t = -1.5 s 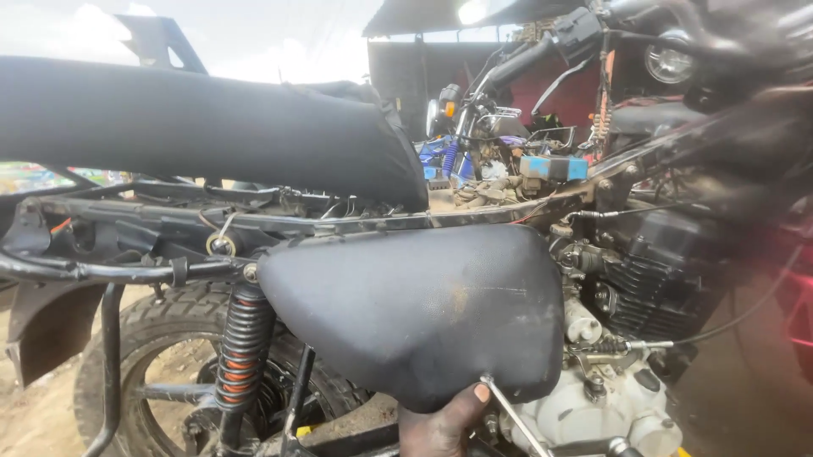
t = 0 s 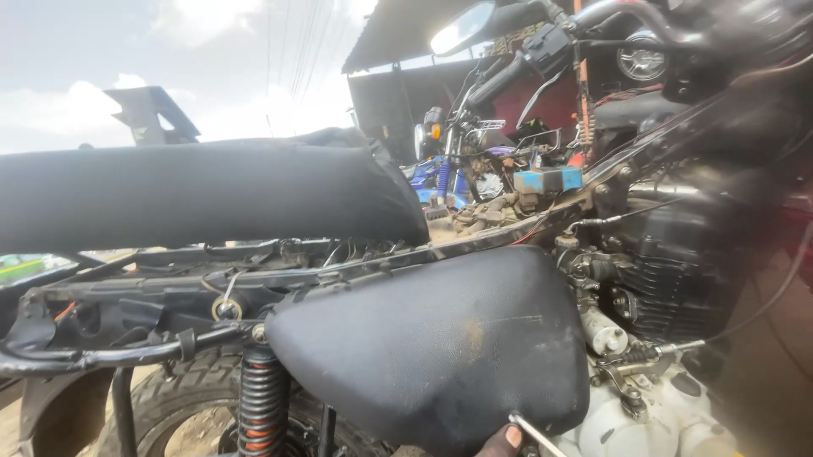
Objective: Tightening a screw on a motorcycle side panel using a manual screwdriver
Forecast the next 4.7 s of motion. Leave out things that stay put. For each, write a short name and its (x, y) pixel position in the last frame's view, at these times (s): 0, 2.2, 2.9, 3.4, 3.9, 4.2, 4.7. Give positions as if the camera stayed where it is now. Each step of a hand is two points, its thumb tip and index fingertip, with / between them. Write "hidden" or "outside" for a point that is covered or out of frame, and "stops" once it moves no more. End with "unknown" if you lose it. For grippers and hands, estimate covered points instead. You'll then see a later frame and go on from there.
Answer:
black motorcycle side panel: hidden (442, 346) (440, 348) (435, 348) (443, 355) (436, 335) (446, 323)

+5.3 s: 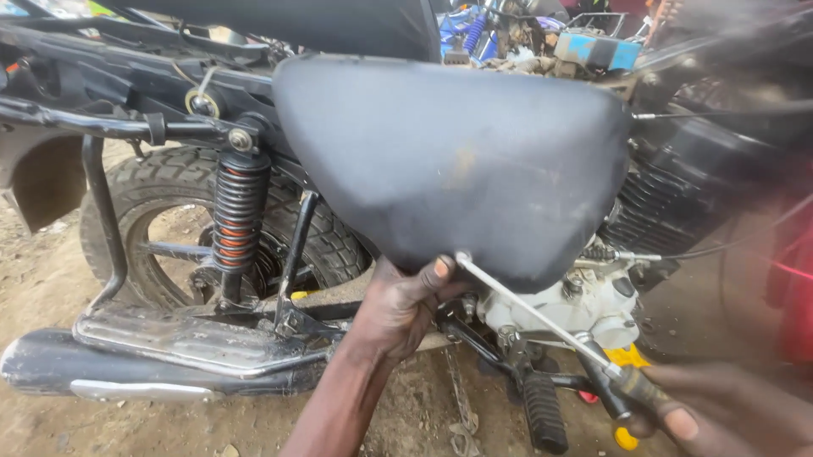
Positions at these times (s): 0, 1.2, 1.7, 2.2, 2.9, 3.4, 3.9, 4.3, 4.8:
black motorcycle side panel: (457, 163) (414, 135) (473, 194) (444, 224) (437, 220) (443, 220) stops
black-handled screwdriver: (610, 368) (637, 356) (549, 425) (523, 351) (494, 271) (510, 260) (506, 281) (500, 281) (533, 277)
small metal screw: (462, 259) (477, 236) (520, 266) (481, 250) (477, 279) (481, 278) (481, 281) (484, 278) (485, 290)
left hand: (446, 266)/(453, 250) (458, 244)/(433, 226) (510, 272)/(498, 281) (458, 262)/(441, 224) (465, 284)/(445, 264) (470, 284)/(460, 257) stops
right hand: (682, 427)/(635, 365) (677, 397)/(679, 362) (578, 450)/(566, 425) unknown

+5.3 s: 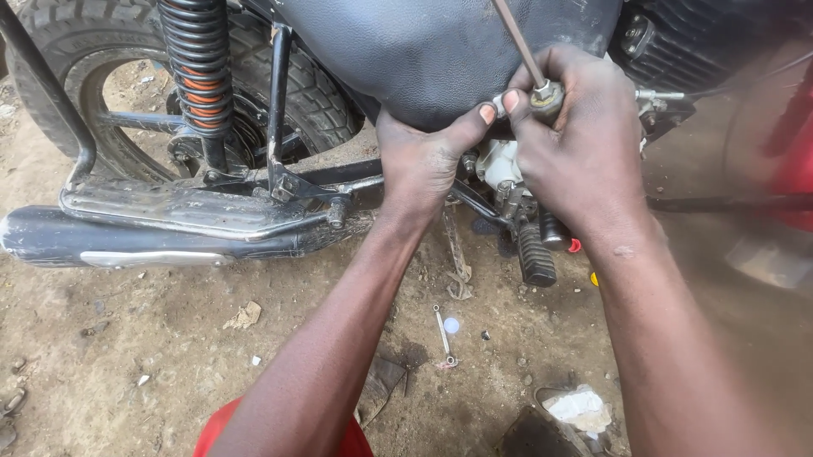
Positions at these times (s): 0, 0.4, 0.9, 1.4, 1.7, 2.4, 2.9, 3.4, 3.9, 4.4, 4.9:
black-handled screwdriver: (541, 86) (542, 86) (538, 91) (554, 86) (531, 110) (599, 69) (545, 89) (552, 81) (528, 101) (553, 86) (544, 115)
left hand: (494, 102)/(457, 70) (491, 107)/(442, 68) (501, 109)/(424, 69) (490, 119)/(415, 79) (488, 118)/(418, 84) (482, 119)/(408, 75) (493, 115)/(404, 82) (489, 112)/(408, 88) (477, 112)/(403, 79) (496, 116)/(409, 82) (480, 104)/(404, 75)
right hand: (518, 100)/(515, 106) (518, 99)/(513, 95) (515, 105)/(513, 103) (534, 98)/(522, 95) (508, 121)/(505, 102) (534, 96)/(522, 84) (520, 97)/(516, 105) (508, 93)/(510, 104) (505, 112)/(504, 109) (522, 97)/(517, 104) (510, 116)/(493, 95)

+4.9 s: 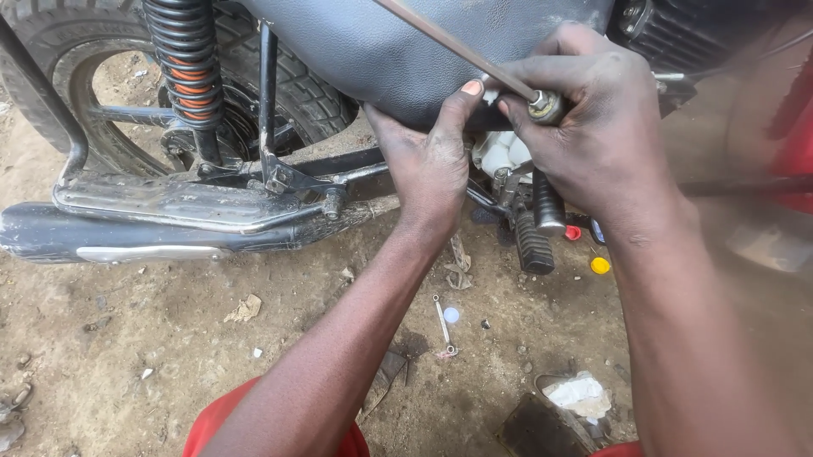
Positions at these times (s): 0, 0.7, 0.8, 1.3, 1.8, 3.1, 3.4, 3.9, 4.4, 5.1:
black motorcycle side panel: (434, 32) (432, 34) (433, 34) (434, 33) (436, 28) (432, 6) (431, 5) (430, 11) (432, 17) (433, 23)
black-handled screwdriver: (536, 98) (567, 79) (544, 84) (533, 71) (532, 92) (563, 65) (558, 62) (547, 71) stops
left hand: (470, 88)/(393, 61) (470, 87)/(397, 62) (471, 88)/(397, 60) (471, 103)/(395, 70) (480, 98)/(406, 69) (488, 105)/(413, 69) (488, 94)/(406, 59) (468, 87)/(406, 69) (490, 100)/(406, 67) (483, 101)/(426, 72)
right hand: (502, 100)/(483, 78) (511, 96)/(505, 96) (497, 96)/(498, 88) (508, 72)/(513, 76) (502, 100)/(494, 85) (506, 79)/(507, 78) (506, 71)/(505, 75) (497, 82)/(500, 77) (506, 71)/(505, 81) (503, 87)/(501, 85)

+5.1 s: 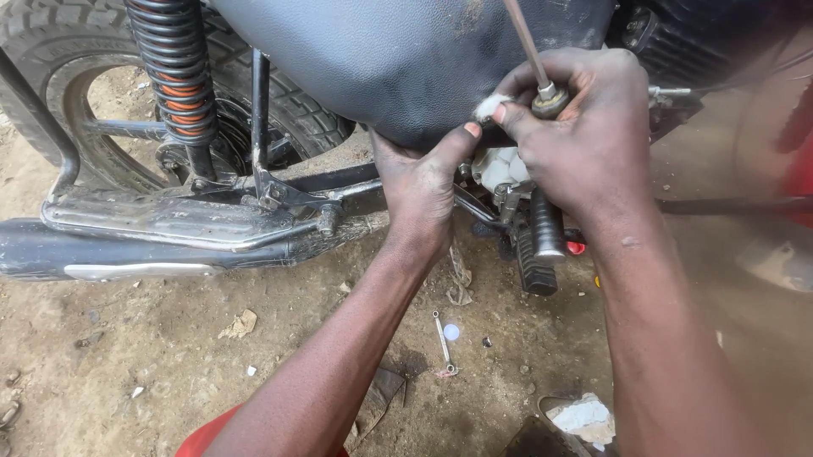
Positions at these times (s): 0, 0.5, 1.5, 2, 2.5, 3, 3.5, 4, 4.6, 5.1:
black motorcycle side panel: (422, 41) (420, 45) (415, 56) (411, 60) (412, 63) (410, 64) (403, 64) (387, 44) outside outside
black-handled screwdriver: (545, 86) (549, 90) (572, 247) (576, 242) (576, 236) (571, 228) (553, 231) (485, 237) (463, 216) (454, 196)
small metal screw: (484, 117) (481, 114) (469, 126) (470, 130) (476, 133) (473, 133) (466, 130) (451, 126) (441, 93) (435, 83)
left hand: (476, 122)/(416, 90) (471, 109)/(427, 93) (460, 114)/(446, 114) (460, 118)/(444, 117) (465, 120)/(449, 117) (464, 123)/(446, 112) (456, 121)/(420, 108) (439, 124)/(420, 107) (431, 100)/(413, 98) (425, 97)/(390, 72)
right hand: (497, 108)/(495, 105) (496, 104)/(507, 96) (576, 275)/(541, 282) (589, 284)/(592, 256) (589, 271)/(585, 234) (580, 270)/(581, 250) (553, 257)/(550, 241) (499, 298)/(496, 239) (466, 250)/(459, 202) (455, 226)/(445, 197)

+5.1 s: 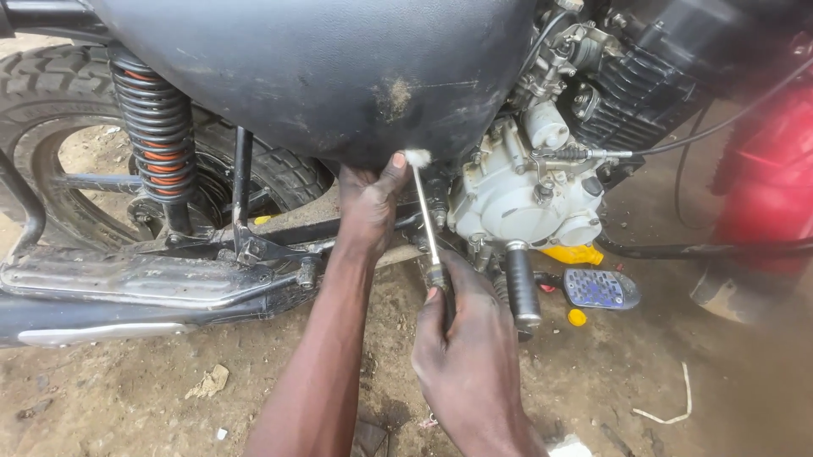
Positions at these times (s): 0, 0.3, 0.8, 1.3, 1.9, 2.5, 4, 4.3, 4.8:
black motorcycle side panel: (337, 53) (364, 62) (358, 67) (359, 69) (362, 68) (368, 60) (366, 61) (363, 54) (362, 62)
black-handled screwdriver: (436, 263) (452, 265) (455, 269) (461, 277) (462, 270) (463, 260) (458, 247) (459, 246) (462, 255)
small metal screw: (415, 164) (435, 172) (437, 173) (441, 175) (439, 176) (439, 163) (437, 159) (436, 157) (436, 169)
left hand: (405, 165)/(371, 141) (422, 168)/(397, 151) (424, 172)/(367, 163) (427, 175)/(404, 160) (427, 175)/(390, 153) (423, 160)/(369, 152) (428, 156)/(418, 160) (426, 161)/(438, 154) (432, 175)/(401, 152)
right hand: (438, 293)/(427, 263) (452, 295)/(447, 257) (452, 300)/(442, 271) (459, 308)/(458, 261) (456, 301)/(453, 265) (456, 291)/(455, 256) (455, 264)/(453, 239) (472, 257)/(462, 252) (467, 270)/(459, 248)

